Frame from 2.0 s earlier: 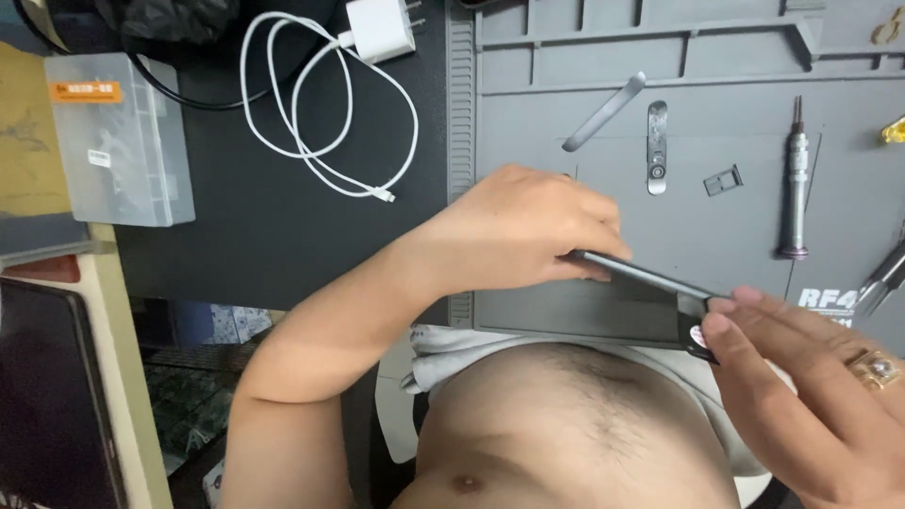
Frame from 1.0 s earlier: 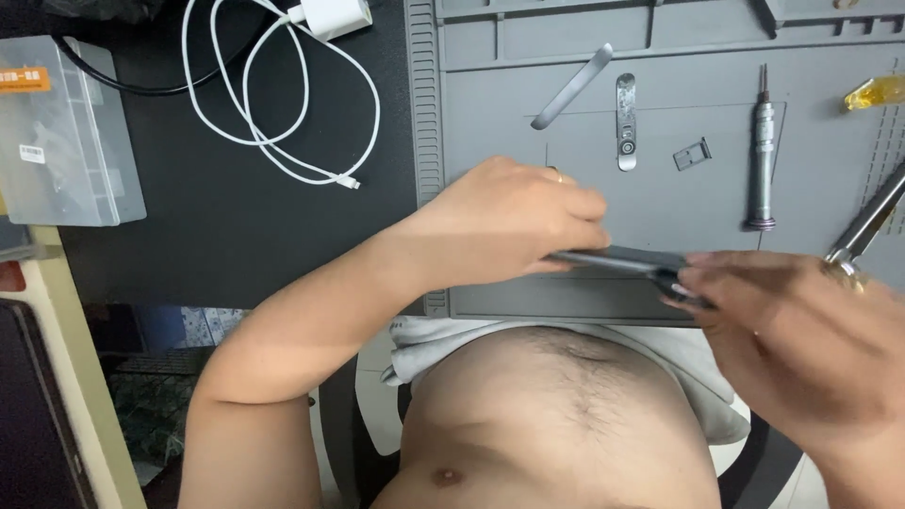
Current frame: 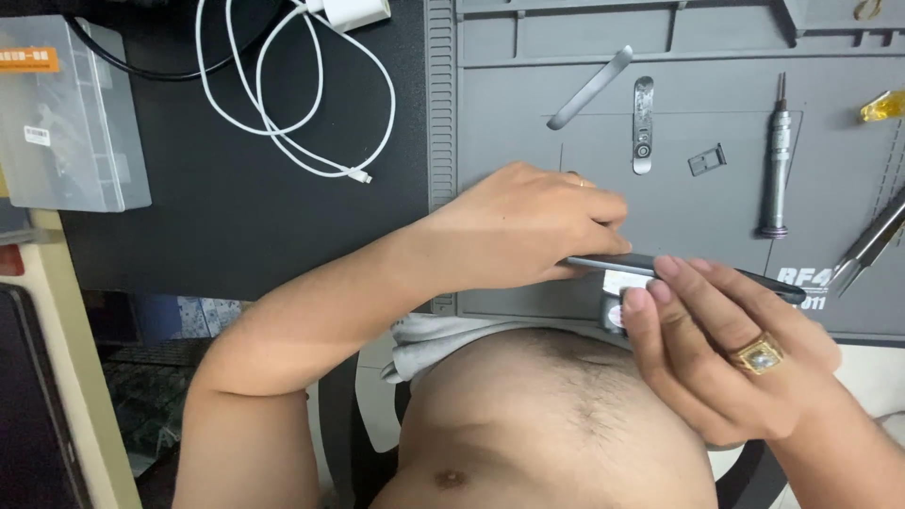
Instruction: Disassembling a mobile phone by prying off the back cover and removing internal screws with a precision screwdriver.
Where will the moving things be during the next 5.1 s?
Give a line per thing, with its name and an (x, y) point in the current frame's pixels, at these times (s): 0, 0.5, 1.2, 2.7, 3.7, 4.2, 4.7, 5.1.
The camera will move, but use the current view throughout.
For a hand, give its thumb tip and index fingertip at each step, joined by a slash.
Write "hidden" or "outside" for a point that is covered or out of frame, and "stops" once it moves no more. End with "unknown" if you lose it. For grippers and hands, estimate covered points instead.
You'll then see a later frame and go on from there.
dark gray smartphone: (672, 270) (622, 280) (674, 275) (698, 291) (659, 302) (676, 334) (635, 195) (623, 258)
black pry tool with metal blade: (621, 301) (632, 294) (732, 339) (731, 400) (778, 320) (808, 346) (872, 297) (844, 280)
left hand: (580, 259)/(607, 258) (574, 242)/(588, 257) (659, 288)/(643, 256) (633, 316)/(646, 300) (710, 296)/(788, 227) (702, 329)/(764, 266) (644, 253)/(687, 110) (631, 343)/(671, 228)
right hand: (651, 297)/(634, 296) (648, 288)/(639, 283) (716, 311)/(743, 303) (740, 351)/(743, 343) (743, 261)/(778, 282) (776, 332)/(798, 312) (827, 328)/(789, 324) (816, 306)/(784, 327)

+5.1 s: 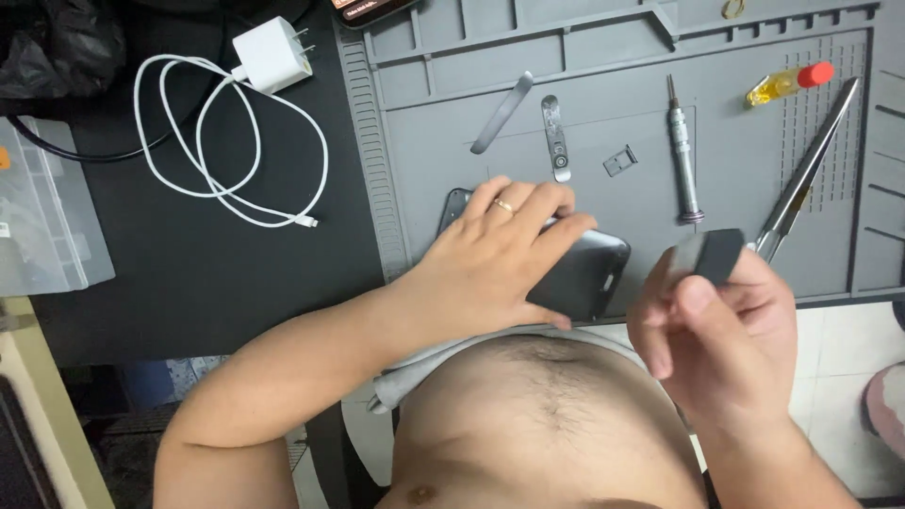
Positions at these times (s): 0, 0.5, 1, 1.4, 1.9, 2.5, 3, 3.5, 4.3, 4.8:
dark gray smartphone: (552, 262) (518, 247) stops
black pry tool with metal blade: (707, 257) (617, 287) (643, 285) (611, 277) (619, 268) (615, 272) (613, 267) (603, 276) (628, 257) (674, 206)
left hand: (569, 339)/(579, 229) (581, 278)/(582, 272) (559, 326)/(549, 278) (567, 280)/(564, 303) (558, 252)/(572, 285) (570, 284)/(544, 296) (582, 311)/(563, 282) (590, 291)/(588, 236) (540, 253)/(542, 262) (534, 260)/(535, 278)
right hand: (684, 284)/(673, 306) (590, 292)/(599, 277) (647, 304)/(655, 290) (625, 280)/(631, 252) (629, 264)/(615, 292) (618, 268)/(612, 295) (610, 255)/(582, 287) (594, 255)/(574, 304) (605, 252)/(632, 302) unknown

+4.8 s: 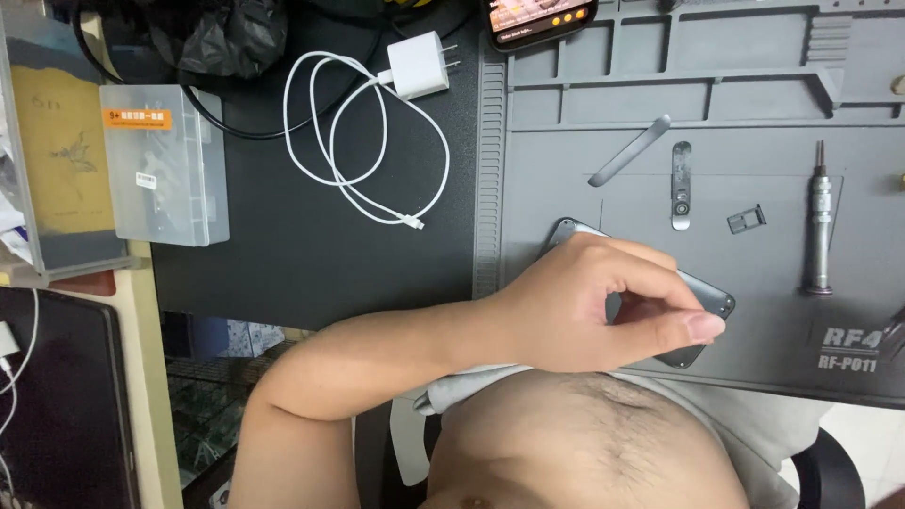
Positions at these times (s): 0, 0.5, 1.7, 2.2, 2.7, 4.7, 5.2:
dark gray smartphone: (636, 294) (638, 294) (660, 308) (646, 285) (630, 271) (628, 275) (619, 277)
black pry tool with metal blade: (806, 285) (872, 241) stops
silver precision screwdriver: (819, 221) (819, 221) (819, 221) (831, 204) (811, 312) (779, 289) (776, 286)
left hand: (710, 330)/(697, 344) (745, 377)/(785, 373) (736, 378)/(716, 329) (687, 359)/(755, 314) (631, 316)/(666, 293) (633, 313)/(653, 303) (643, 324)/(656, 303)

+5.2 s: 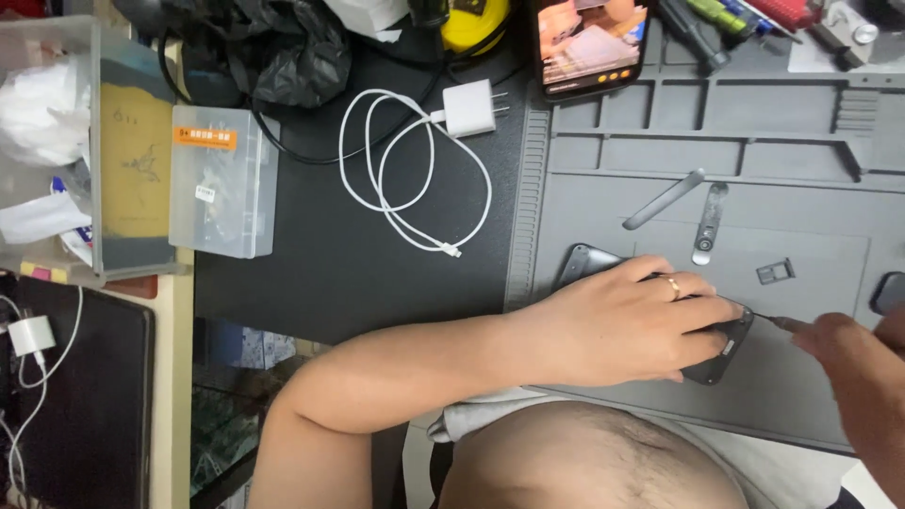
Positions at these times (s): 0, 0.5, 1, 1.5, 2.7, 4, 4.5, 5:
left hand: (682, 357)/(698, 337) (677, 369)/(708, 342) (693, 367)/(717, 338) (691, 372)/(724, 340) (678, 372)/(714, 341) (690, 374)/(725, 341) (699, 375)/(731, 340) (706, 372)/(729, 339)
right hand: (800, 348)/(826, 362) (821, 326)/(814, 357) (815, 326)/(843, 351) (812, 334)/(851, 370) (798, 329)/(842, 370) (795, 338)/(850, 347) (803, 328)/(854, 371) (804, 338)/(856, 372)

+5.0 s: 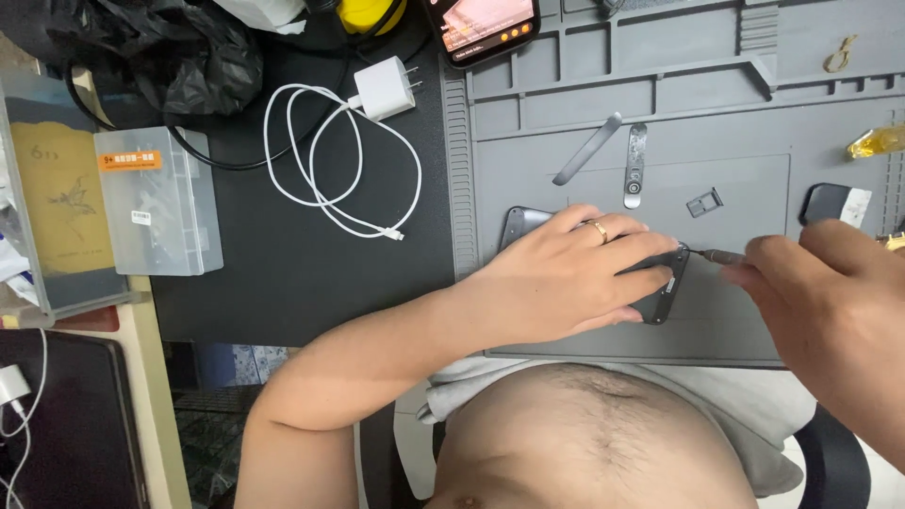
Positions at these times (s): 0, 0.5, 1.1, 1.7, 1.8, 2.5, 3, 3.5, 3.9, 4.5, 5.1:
dark gray smartphone: (595, 264) (596, 265) (598, 264) (585, 266) (587, 267) (607, 286) (614, 281) (614, 281) (596, 263) (587, 266) (584, 264)
silver precision screwdriver: (738, 259) (743, 261) (740, 259) (761, 264) (745, 265) (791, 303) (783, 290) (809, 340) (783, 326) (746, 326) (708, 297)
left hand: (639, 309)/(656, 274) (642, 310)/(655, 275) (642, 311)/(659, 276) (636, 317)/(667, 279) (642, 316)/(669, 281) (712, 288)/(706, 276) (667, 230)/(654, 209) (691, 224)/(669, 220) (645, 307)/(634, 269) (634, 313)/(632, 270) (618, 341)/(643, 261)
right hand: (732, 261)/(782, 286) (736, 259)/(787, 285) (733, 257)/(780, 281) (737, 264)/(817, 296) (735, 265)/(824, 301) (780, 309)/(787, 295) (802, 303)/(787, 287) (781, 325)/(807, 322) (768, 323)/(782, 313) (716, 323)/(736, 304) (713, 289)/(738, 310)

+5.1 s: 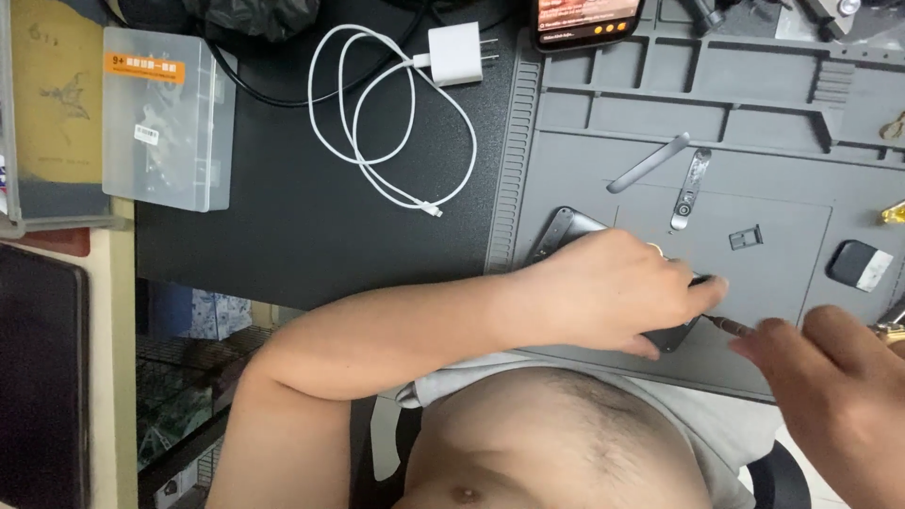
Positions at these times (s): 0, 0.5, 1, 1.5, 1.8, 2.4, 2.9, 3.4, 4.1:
dark gray smartphone: (622, 279) (618, 276) (626, 284) (649, 288) (662, 282) stops
silver precision screwdriver: (747, 331) (747, 314) (767, 321) (801, 335) (760, 338) (831, 348) (795, 335) (775, 330) (779, 330)
left hand: (645, 359)/(693, 286) (683, 332)/(690, 276) (690, 335)/(721, 271) (733, 308)/(725, 294) (736, 305)/(743, 299) (757, 196)/(755, 178) (754, 228)/(750, 222) (653, 214)/(722, 197) (658, 227)/(697, 219)
right hand: (753, 325)/(775, 348) (746, 319)/(786, 336) (749, 320)/(822, 364) (815, 346)/(816, 337) (760, 357)/(766, 336) (832, 362)/(843, 349) (814, 334)/(828, 352) (794, 320)/(829, 373) (794, 315)/(837, 378)

